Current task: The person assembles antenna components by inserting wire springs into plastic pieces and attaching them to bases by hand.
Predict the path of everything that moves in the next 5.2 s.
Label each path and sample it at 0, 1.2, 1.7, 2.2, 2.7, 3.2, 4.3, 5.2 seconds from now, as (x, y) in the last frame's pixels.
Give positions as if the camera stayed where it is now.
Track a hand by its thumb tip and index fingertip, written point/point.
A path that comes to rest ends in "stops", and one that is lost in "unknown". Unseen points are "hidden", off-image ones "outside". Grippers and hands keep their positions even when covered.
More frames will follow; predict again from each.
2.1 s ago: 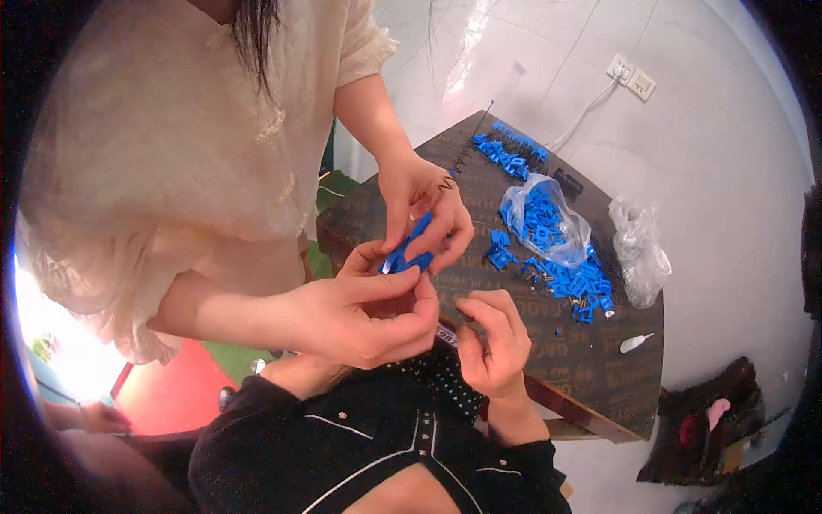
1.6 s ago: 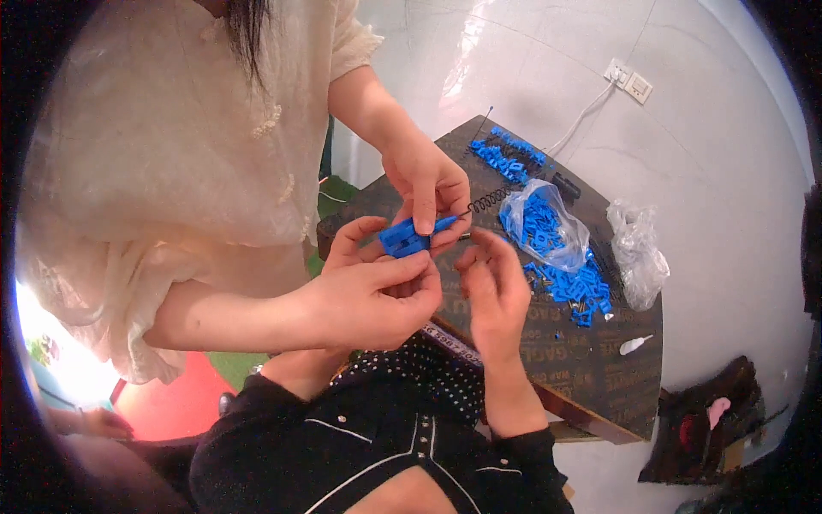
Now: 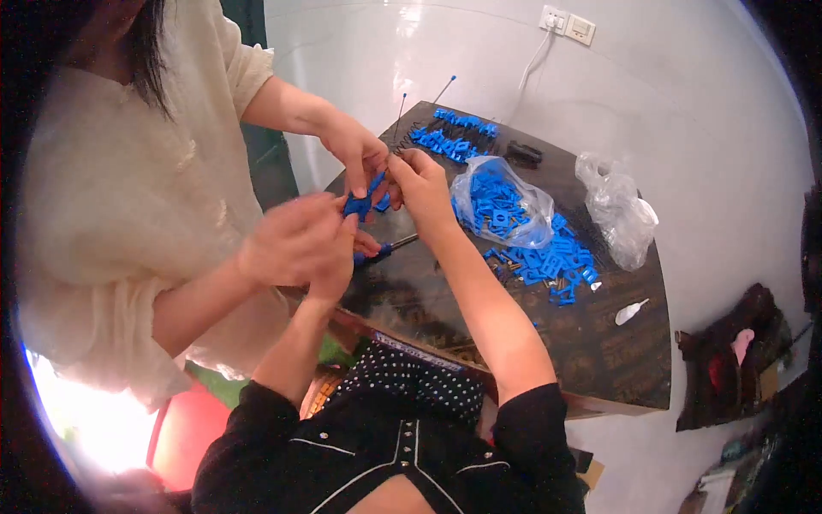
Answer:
coiled wire antenna with blue base: (374, 186) (349, 178) stops
left hand: (371, 223)/(369, 209) (400, 301)/(400, 281) (401, 308)/(406, 294) (406, 305)/(411, 291) (380, 314)/(383, 305) (340, 253)/(332, 238) (324, 235)/(333, 231) (352, 249)/(342, 228)
right hand: (394, 157)/(389, 167) (468, 304)/(460, 294) (453, 338)/(447, 328) (457, 337)/(453, 329) (448, 326)/(445, 316) (424, 232)/(419, 214) (415, 238)/(430, 205) (420, 292)/(422, 276)

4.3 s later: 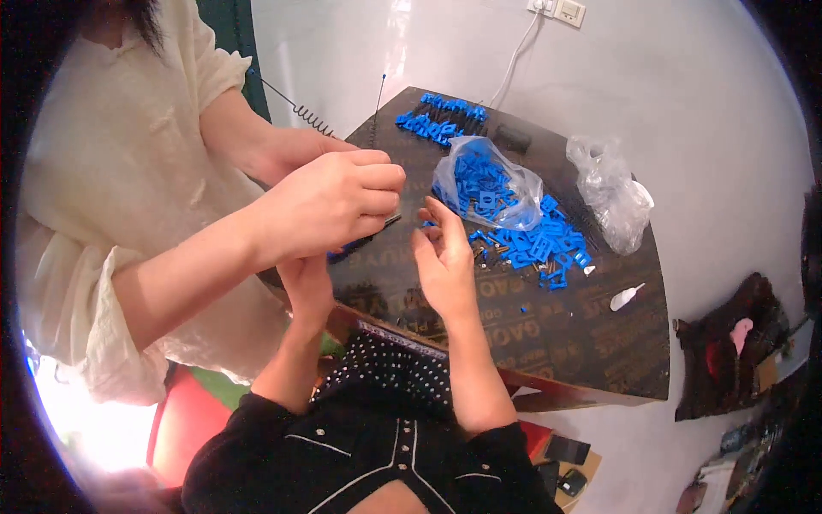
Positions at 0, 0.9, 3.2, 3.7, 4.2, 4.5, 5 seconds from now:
left hand: (323, 234)/(331, 230) (350, 248)/(341, 227) (360, 251)/(360, 234) (357, 261)/(349, 239) (359, 263)/(357, 241) (365, 266)/(358, 244) (361, 256)/(354, 241)
right hand: (415, 237)/(429, 204) (420, 291)/(421, 275) (423, 287)/(424, 273) stops

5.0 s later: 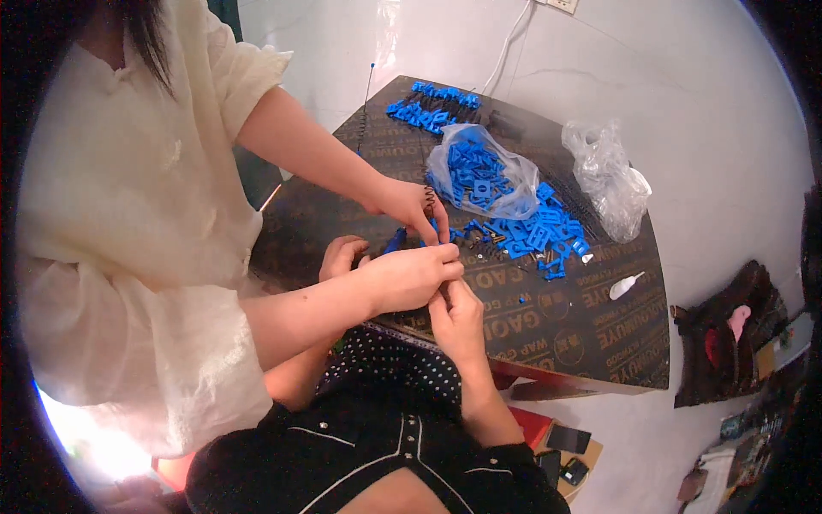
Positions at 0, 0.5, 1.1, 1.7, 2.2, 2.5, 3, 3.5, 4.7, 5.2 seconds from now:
left hand: (369, 260)/(362, 246) (376, 266)/(377, 255) (389, 259)/(396, 259) (339, 229)/(341, 220) (352, 245)/(354, 238) (351, 244)/(353, 237) (352, 246)/(354, 239) (352, 245)/(353, 238) (352, 248)/(354, 240) (375, 208)/(375, 201)
right hand: (433, 287)/(436, 277) (440, 284)/(441, 274) (439, 284)/(440, 273) (440, 285)/(439, 275) (440, 286)/(439, 276) (440, 285)/(439, 274) (440, 286)/(439, 275) (437, 286)/(437, 276) (433, 292)/(431, 281) (478, 268)/(473, 253)

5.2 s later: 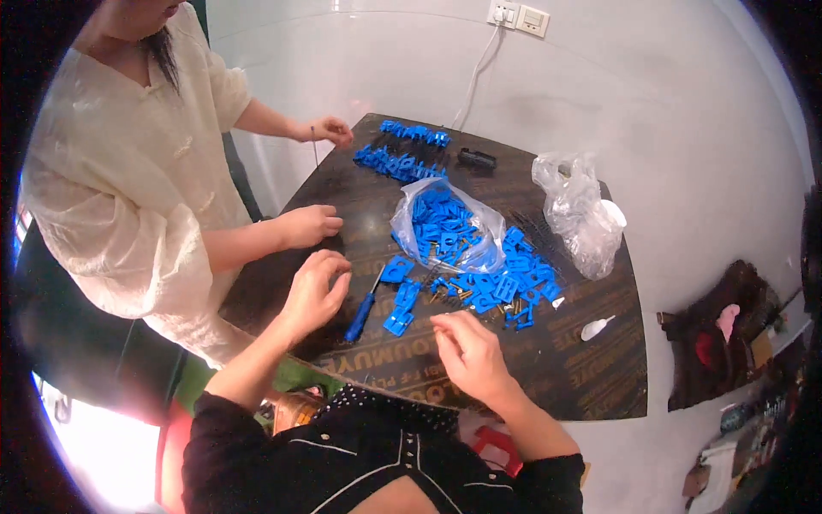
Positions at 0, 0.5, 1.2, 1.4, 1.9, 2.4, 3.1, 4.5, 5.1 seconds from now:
clear plastic bag of blue pieces: (447, 227) (447, 227) (447, 227) (447, 227) (442, 234) (464, 230) (461, 222) (476, 222) (476, 222)
left hand: (345, 276)/(345, 268) (395, 210)/(395, 201) (308, 127)/(308, 136) (324, 131)/(323, 139) (326, 128)/(328, 112) (291, 166)/(293, 155) (388, 294)/(385, 252) (415, 324)/(409, 264) (421, 322)/(419, 268)
right hand: (443, 333)/(438, 320) (484, 295)/(484, 282) (457, 161)/(457, 158) (441, 187)/(427, 170) (442, 198)/(435, 194) (483, 180)/(481, 177) (495, 224)/(498, 198) (524, 268)/(522, 261) (464, 286)/(454, 267)

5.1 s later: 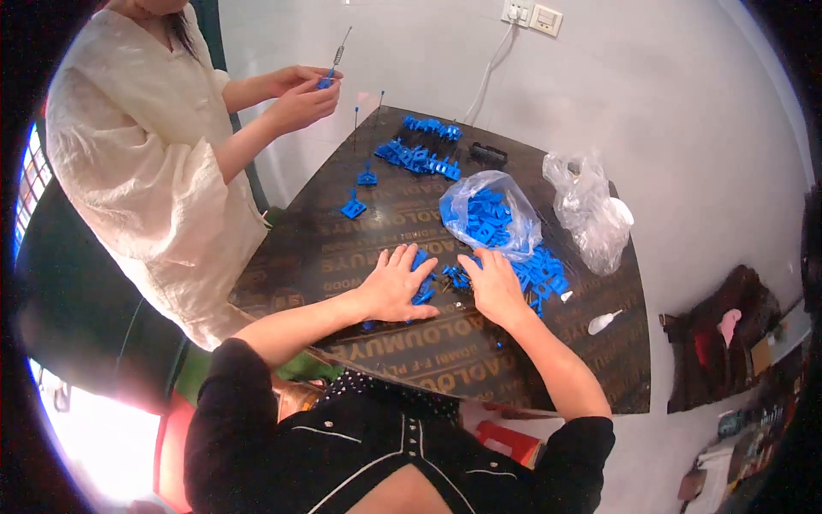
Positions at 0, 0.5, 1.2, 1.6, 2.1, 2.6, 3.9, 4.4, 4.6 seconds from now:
left hand: (432, 311)/(432, 258) (428, 312)/(429, 266) (411, 322)/(417, 274) (413, 319)/(415, 274) (427, 301)/(416, 254) (434, 299)/(424, 244) (412, 300)/(407, 247) (408, 291)/(406, 239) (402, 282)/(402, 233)
right hand: (475, 277)/(466, 258) (472, 270)/(472, 269) (463, 277)/(464, 275) (444, 259)/(440, 247) (439, 246)/(434, 229) (453, 245)/(445, 226) (466, 289)/(469, 280) (446, 293)/(451, 285) (434, 295)/(439, 285)

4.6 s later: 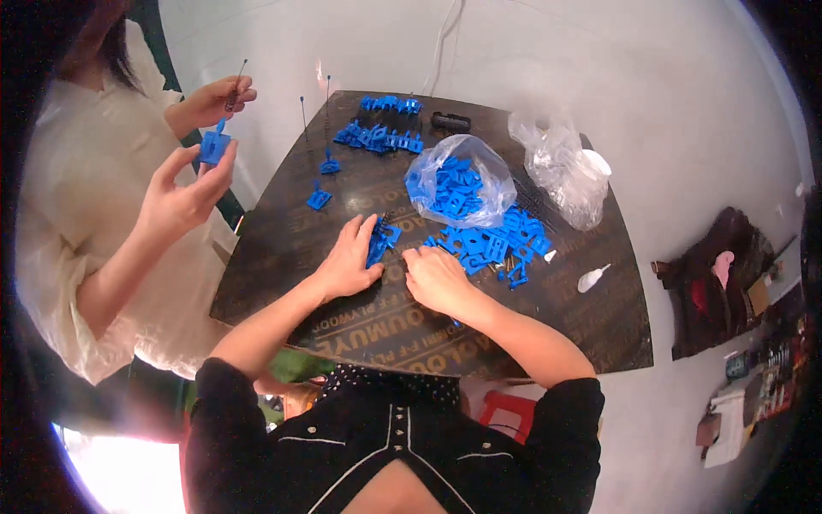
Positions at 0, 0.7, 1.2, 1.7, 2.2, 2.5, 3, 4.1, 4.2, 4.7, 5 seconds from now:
coiled wire antenna with blue base: (380, 242) (380, 242) (380, 242) (366, 247) (357, 239) (360, 203) (390, 231) (401, 235) stops
blue-handled screwdriver: hidden (353, 233) (348, 245) (347, 246) (347, 246) (347, 246) hidden hidden hidden hidden (340, 258)
left hand: (379, 267)/(371, 216) (371, 279)/(351, 233) (366, 283)/(348, 270) (342, 276)/(341, 265) (334, 264)/(335, 260) (338, 252)/(338, 232) (365, 236)/(371, 209) (347, 246)/(356, 213) (348, 236)/(359, 206) (372, 230)/(378, 216) (378, 224)/(383, 214)
right hand: (413, 275)/(418, 264) (429, 255)/(433, 239) (407, 227)/(394, 212) (399, 215)/(389, 210) (395, 201)/(386, 191) (436, 210)/(430, 198) (448, 258)/(453, 253) (434, 273)/(444, 262) (440, 270)/(447, 261) (444, 261)/(452, 256) (441, 257)/(449, 252)

